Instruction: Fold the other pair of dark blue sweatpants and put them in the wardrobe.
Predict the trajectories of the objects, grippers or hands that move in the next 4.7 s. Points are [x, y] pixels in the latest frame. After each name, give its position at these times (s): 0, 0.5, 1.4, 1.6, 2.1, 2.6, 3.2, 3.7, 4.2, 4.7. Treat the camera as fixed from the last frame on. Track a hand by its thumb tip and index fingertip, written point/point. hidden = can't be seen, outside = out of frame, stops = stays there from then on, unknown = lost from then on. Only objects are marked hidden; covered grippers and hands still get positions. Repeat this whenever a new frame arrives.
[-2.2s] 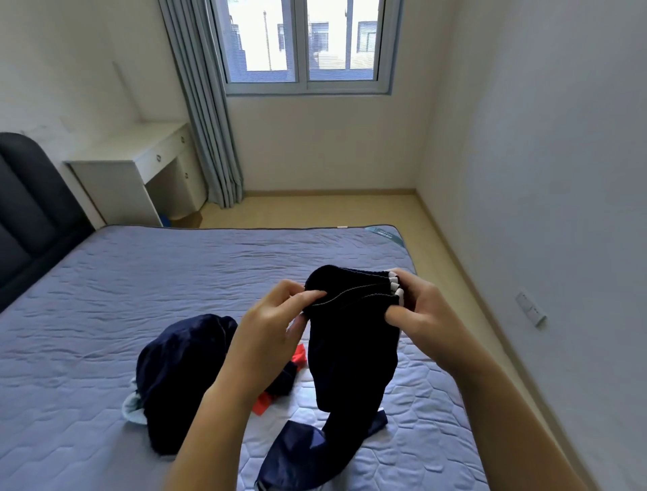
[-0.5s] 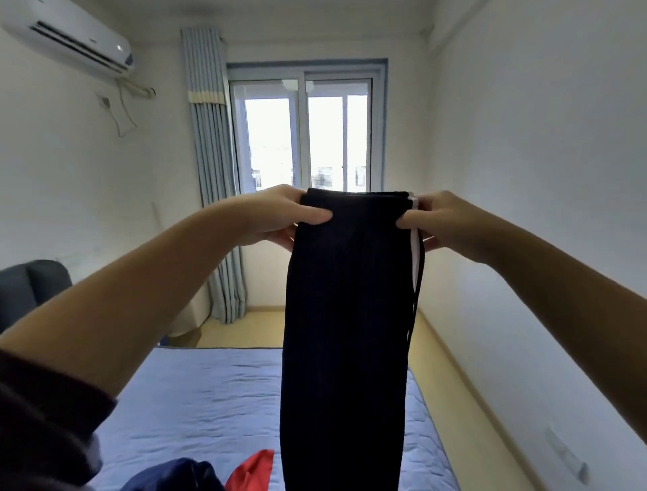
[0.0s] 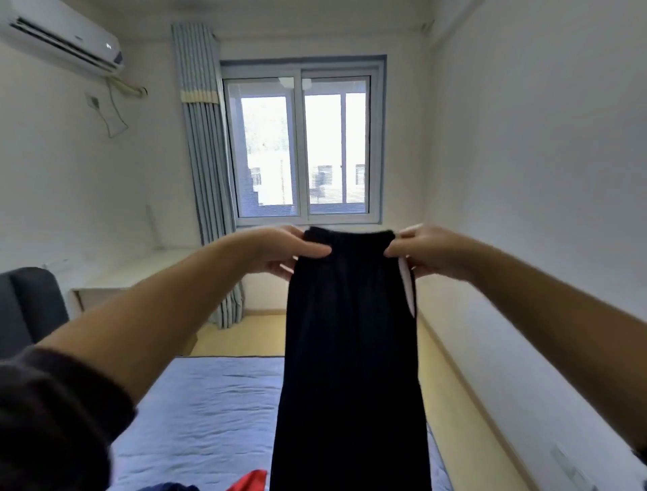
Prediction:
dark blue sweatpants with white stripes: [351, 375] [371, 313] outside outside outside outside outside outside outside outside
left hand: [328, 258]/[323, 262] [350, 182]/[341, 178] outside outside outside outside outside outside outside outside
right hand: [384, 259]/[383, 261] [403, 183]/[404, 174] outside outside outside outside outside outside outside outside

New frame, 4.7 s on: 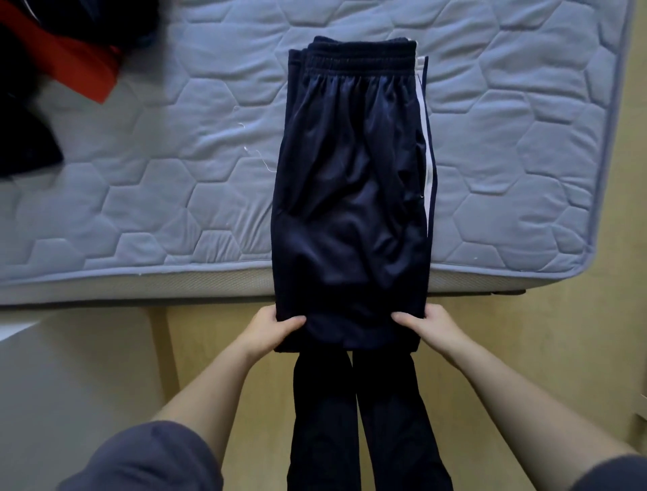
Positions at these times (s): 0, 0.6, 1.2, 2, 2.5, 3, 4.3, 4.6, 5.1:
dark blue sweatpants with white stripes: [352, 202] [371, 160] [365, 105] [360, 153] [285, 483] hidden hidden hidden hidden
left hand: [304, 317]/[303, 311] [258, 195]/[293, 193] [308, 106]/[284, 100] [321, 155]/[310, 169] [141, 470]/[172, 452] unknown
right hand: [393, 314]/[393, 312] [491, 194]/[458, 197] [425, 113]/[432, 110] [404, 153]/[395, 165] [425, 429]/[423, 442] unknown

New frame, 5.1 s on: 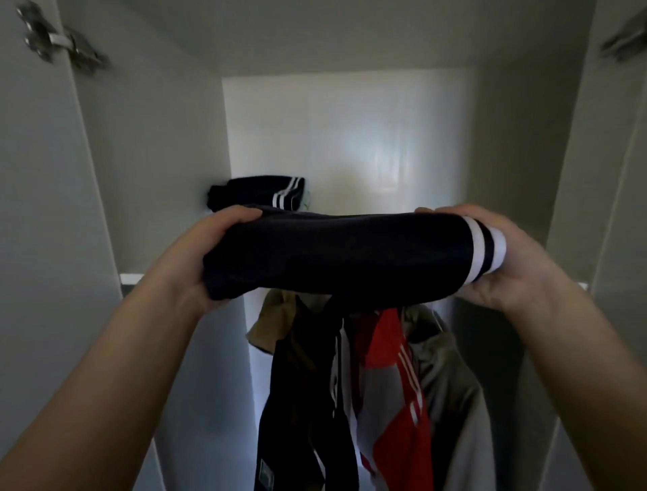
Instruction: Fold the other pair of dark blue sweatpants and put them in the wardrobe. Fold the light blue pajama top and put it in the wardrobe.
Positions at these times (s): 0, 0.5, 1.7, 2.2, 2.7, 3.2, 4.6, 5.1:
dark blue sweatpants with white stripes: [349, 258] [294, 153] [263, 184] [258, 183] [246, 170] hidden hidden hidden
left hand: [264, 213]/[268, 231] [256, 130]/[255, 139] [251, 179]/[245, 169] [238, 193]/[229, 186] [100, 239]/[101, 228] unknown
right hand: [432, 218]/[420, 230] [333, 130]/[329, 133] [272, 160]/[274, 143] [253, 177]/[269, 166] [160, 221]/[147, 204] unknown

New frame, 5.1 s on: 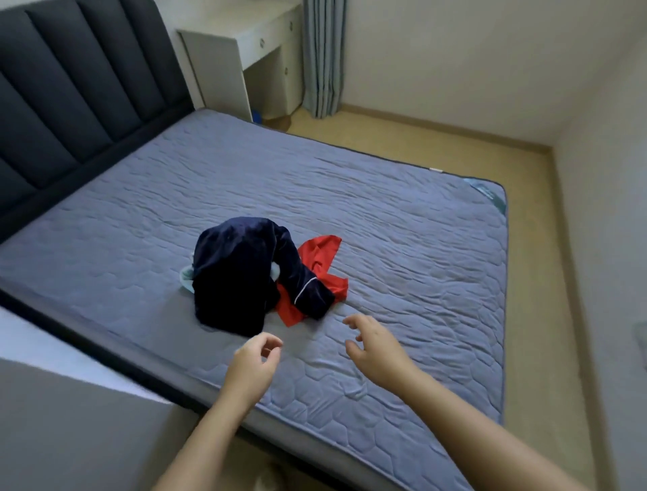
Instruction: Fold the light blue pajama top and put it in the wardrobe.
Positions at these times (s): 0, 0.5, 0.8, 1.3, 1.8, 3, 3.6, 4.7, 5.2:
light blue penguin pajama top: [187, 277] [187, 277] [187, 277] [216, 260] [202, 198] [494, 310] [410, 347] [390, 365] [388, 382]
navy velvet pajama top: [243, 273] [243, 273] [248, 270] [271, 268] [297, 286] stops
left hand: [276, 352]/[284, 350] [190, 284]/[196, 275] [187, 292]/[192, 285] [204, 252]/[206, 252] [151, 109]/[164, 105] [371, 143]/[363, 145] [353, 366]/[353, 371] [318, 396]/[312, 391] [326, 394]/[324, 396]
right hand: [344, 337]/[342, 317] [228, 281]/[229, 253] [244, 267]/[239, 262] [277, 271]/[275, 267] [247, 210]/[249, 181] [513, 185]/[520, 154] [424, 387]/[428, 378] [396, 485]/[397, 490] [414, 469]/[419, 474]

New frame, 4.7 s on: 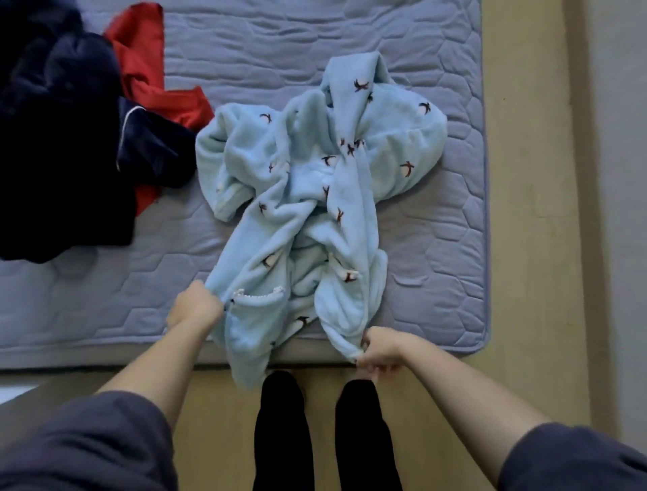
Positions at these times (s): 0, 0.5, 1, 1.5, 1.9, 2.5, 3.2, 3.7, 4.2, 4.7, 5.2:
light blue penguin pajama top: [308, 208] [319, 232] [321, 240] [327, 247] [323, 248] [326, 251] [298, 278] [157, 180] hidden hidden [314, 140]
left hand: [214, 300]/[203, 298] [230, 290]/[233, 289] [291, 198]/[293, 179] [285, 180]/[282, 158] [256, 158]/[260, 153] [295, 177]/[289, 179] [155, 176]/[223, 175] unknown
right hand: [358, 363]/[362, 366] [380, 329]/[388, 329] [331, 205]/[359, 167] [451, 223]/[478, 212] [427, 168]/[419, 146] [376, 180]/[379, 155] [316, 271]/[328, 260] unknown

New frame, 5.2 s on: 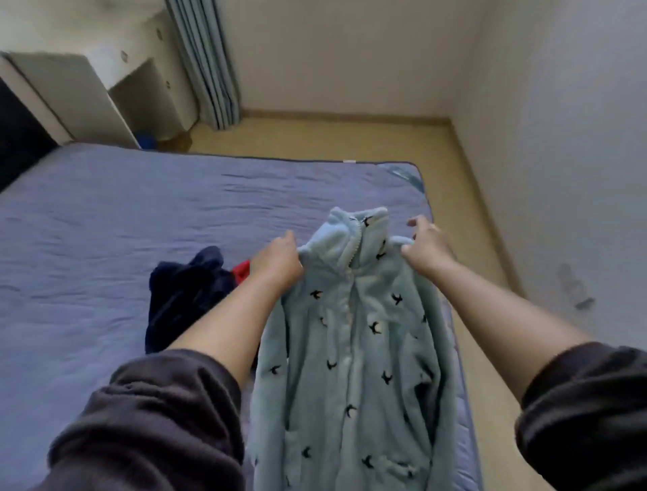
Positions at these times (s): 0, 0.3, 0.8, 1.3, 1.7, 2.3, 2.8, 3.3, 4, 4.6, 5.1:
light blue penguin pajama top: [354, 359] [343, 390] [343, 390] [343, 390] [343, 390] [343, 390] [345, 388] [306, 367] [268, 343] [296, 350] [279, 352]
navy velvet pajama top: [187, 294] [187, 294] [187, 294] [191, 321] [90, 337] [90, 356] stops
red garment: [241, 270] [241, 270] [241, 270] [184, 313] [131, 330] [172, 322] stops
left hand: [287, 257]/[290, 242] [247, 423]/[245, 419] [209, 359]/[189, 324] [170, 354]/[158, 333] [67, 379]/[50, 354] [227, 416]/[221, 404] [230, 427]/[235, 427] [164, 427]/[147, 402] [104, 359]/[78, 368] [132, 381]/[127, 389] [143, 412]/[138, 398]
right hand: [403, 244]/[407, 226] [336, 402]/[335, 380] [236, 351]/[244, 334] [198, 350]/[206, 340] [101, 376]/[104, 366] [265, 378]/[265, 368] [272, 416]/[274, 409] [233, 390]/[238, 377] [187, 371]/[187, 361] [224, 374]/[230, 359] [169, 376]/[159, 355]

